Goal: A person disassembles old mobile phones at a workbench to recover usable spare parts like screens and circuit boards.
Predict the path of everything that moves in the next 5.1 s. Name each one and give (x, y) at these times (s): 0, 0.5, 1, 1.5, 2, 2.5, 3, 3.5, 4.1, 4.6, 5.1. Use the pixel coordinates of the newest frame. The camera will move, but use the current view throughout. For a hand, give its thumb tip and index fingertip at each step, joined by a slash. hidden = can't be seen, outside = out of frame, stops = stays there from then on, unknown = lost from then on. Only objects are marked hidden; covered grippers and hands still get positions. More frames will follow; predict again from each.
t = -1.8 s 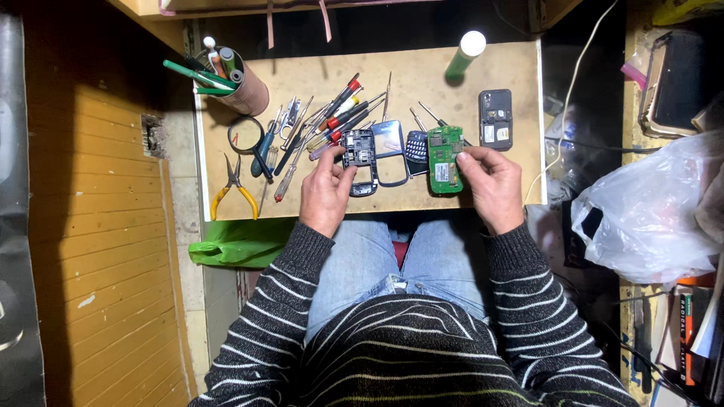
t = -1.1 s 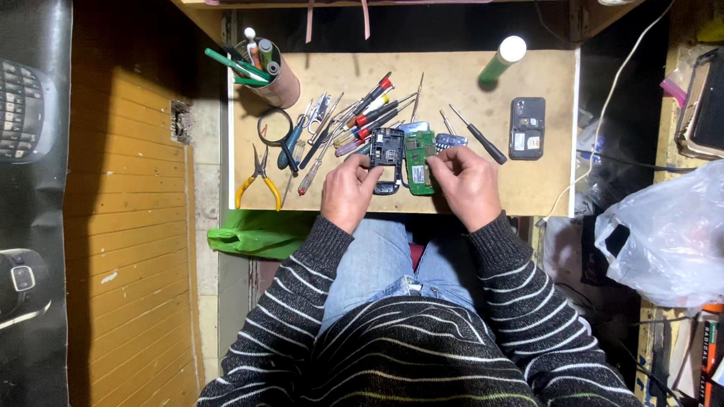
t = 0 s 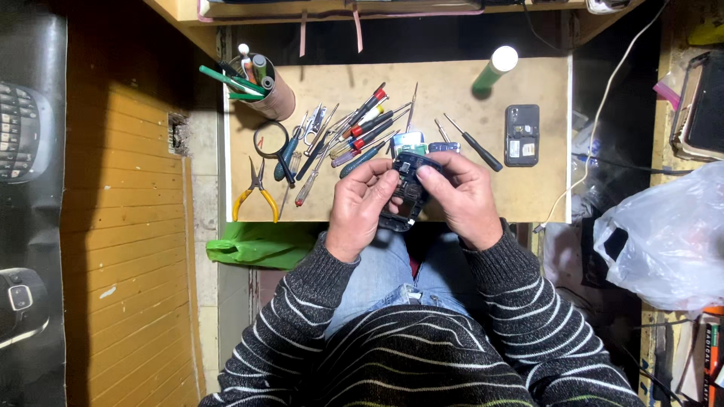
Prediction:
black-handled screwdriver: (476, 145) (476, 145) (476, 145) (476, 145) (476, 145) (476, 145) (473, 141) (468, 142) (454, 158) (467, 168) (458, 187)
left hand: (394, 175)/(399, 167) (393, 173)/(398, 166) (390, 173)/(396, 168) (393, 173)/(393, 170) (392, 170)/(389, 160) (390, 171)/(387, 159) (383, 167)/(380, 143) (382, 169)/(381, 153) stops
right hand: (420, 171)/(418, 161) (418, 172)/(413, 166) (417, 173)/(414, 167) (423, 165)/(417, 164) (421, 162)/(412, 161) (421, 164)/(417, 150) (490, 156)/(490, 146) (477, 154)/(484, 153) (466, 180)/(464, 167) (455, 167)/(453, 158) (440, 181)/(434, 173)

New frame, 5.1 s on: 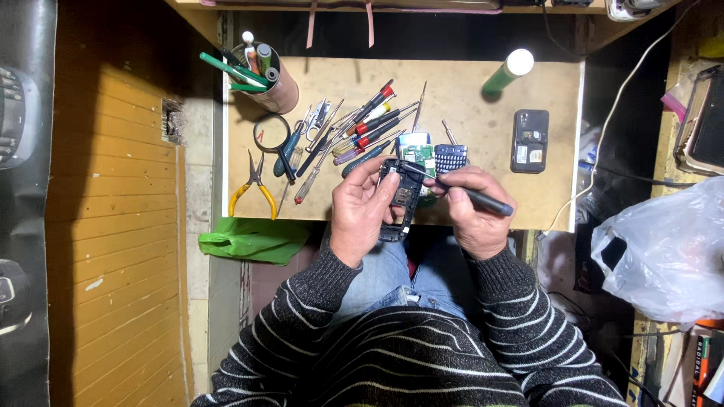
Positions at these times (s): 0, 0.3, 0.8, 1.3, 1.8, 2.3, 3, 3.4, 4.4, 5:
black phone housing frame: (399, 199) (400, 197) (402, 199) (404, 198) (411, 183) (409, 192) (405, 202) (406, 203) (372, 201) (367, 196)
black-handled screwdriver: (471, 196) (493, 170) (483, 147) (479, 142) stops
long thin metal screwdriver: (420, 107) (420, 107) (420, 107) (420, 107) (420, 107) (420, 107) (420, 107) (420, 107) (420, 107) (420, 89)
left hand: (394, 178)/(392, 158) (396, 180)/(391, 157) (398, 181)/(392, 157) (399, 180)/(394, 159) (400, 182)/(404, 165) (399, 181)/(403, 159) (398, 181)/(400, 169) (400, 181)/(401, 172) (366, 183)/(363, 172) (362, 178)/(359, 163)
right hand: (450, 187)/(444, 178) (478, 163)/(469, 154) (471, 160)/(476, 137) (473, 156)/(472, 143) (428, 184)/(430, 170) (431, 175)/(429, 164) (433, 170)/(430, 163) (431, 169)/(427, 165) (435, 130)/(434, 123) (420, 105)/(425, 111)

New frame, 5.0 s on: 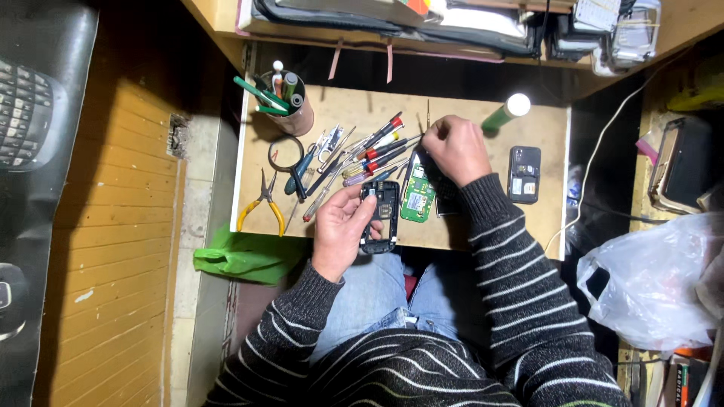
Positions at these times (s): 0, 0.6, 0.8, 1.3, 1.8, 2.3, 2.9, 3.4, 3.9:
black phone housing frame: (378, 217) (382, 216) (384, 218) (388, 219) (391, 223) (391, 222) (391, 222) (392, 225) (394, 232)
long thin metal screwdriver: (428, 122) (421, 135) (428, 128) (447, 206) (431, 223) (426, 223) (418, 228) (428, 243) (435, 227)
left hand: (374, 200)/(371, 186) (376, 200)/(376, 187) (376, 200)/(374, 188) (381, 205)/(380, 190) (383, 209)/(381, 193) (385, 211)/(382, 193) (382, 212)/(380, 193) (383, 211)/(382, 193) (387, 214)/(385, 197)
right hand: (426, 136)/(429, 142) (425, 129)/(424, 125) (428, 130)/(425, 122) (433, 234)/(433, 192) (423, 218)/(416, 209) (416, 217)/(409, 208) (411, 220)/(400, 215) (419, 236)/(410, 226) (427, 217)/(417, 211)

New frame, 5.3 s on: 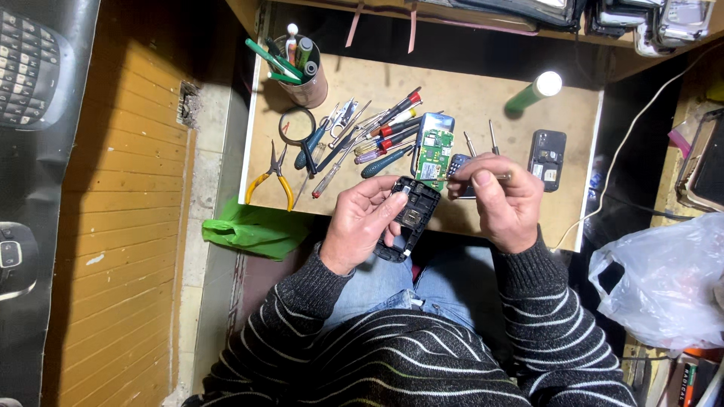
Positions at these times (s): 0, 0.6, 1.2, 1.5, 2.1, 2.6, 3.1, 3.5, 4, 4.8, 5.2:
black phone housing frame: (407, 218) (406, 216) (406, 212) (408, 216) (389, 211) (367, 213) (352, 225) stops
long thin metal screwdriver: (481, 179) (471, 187) (453, 202) (464, 197) (474, 137) (470, 140) hidden hidden hidden hidden hidden
left hand: (402, 200)/(406, 184) (402, 197)/(402, 183) (401, 200)/(399, 181) (401, 203)/(401, 183) (376, 192)/(375, 173) (360, 195)/(361, 181) (347, 210)/(349, 198) (341, 206)/(344, 193) (344, 208)/(346, 197) stops
right hand: (475, 172)/(457, 177) (460, 183)/(450, 182) (441, 198)/(432, 190) (450, 196)/(440, 188) (481, 147)/(477, 134) (483, 150)/(474, 137) (383, 137)/(379, 130) (391, 126)/(381, 119) (400, 133)/(386, 130) (386, 149)/(380, 145) (369, 141)/(379, 142)

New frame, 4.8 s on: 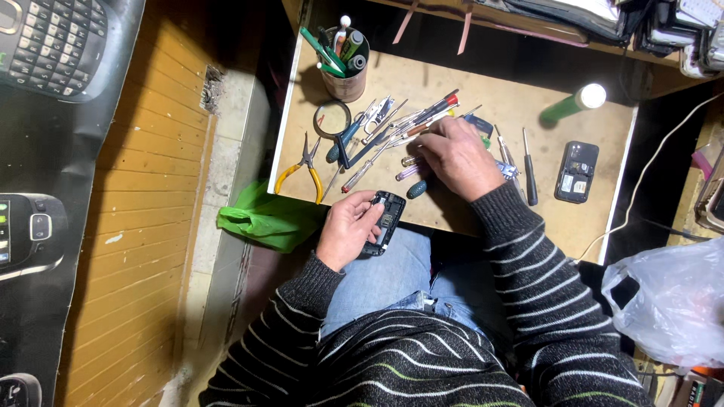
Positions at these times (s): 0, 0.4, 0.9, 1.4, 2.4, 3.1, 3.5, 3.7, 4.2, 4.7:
black phone housing frame: (382, 223) (384, 220) (413, 217) (454, 219) (467, 217) stops
small silver precision screwdriver: (405, 138) (403, 129) (462, 143) (483, 201) (499, 206) (505, 206) (497, 202) (494, 200) stops
left hand: (380, 207)/(382, 196) (382, 204)/(383, 193) (410, 198)/(410, 188) (455, 200)/(455, 192) (469, 198)/(466, 191) stops
right hand: (424, 149)/(418, 145) (405, 140)/(415, 142) (443, 149)/(448, 141) (489, 209)/(486, 201) (501, 211)/(498, 205) (505, 215)/(505, 207) (498, 209)/(497, 202) (496, 208)/(494, 200) stops

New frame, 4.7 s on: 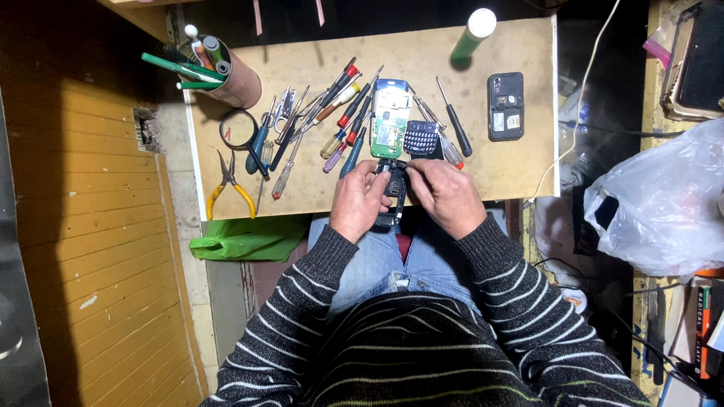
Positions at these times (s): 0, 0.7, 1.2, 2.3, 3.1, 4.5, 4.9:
small silver precision screwdriver: (405, 166) (404, 165) (403, 161) (402, 161) (413, 159) (393, 164) (388, 161)
right hand: (410, 170)/(408, 166) (406, 171)/(406, 169) (408, 162)/(405, 159) (407, 160)/(403, 156) (419, 165)/(417, 157) (399, 167)/(396, 162) (397, 162)/(391, 159)

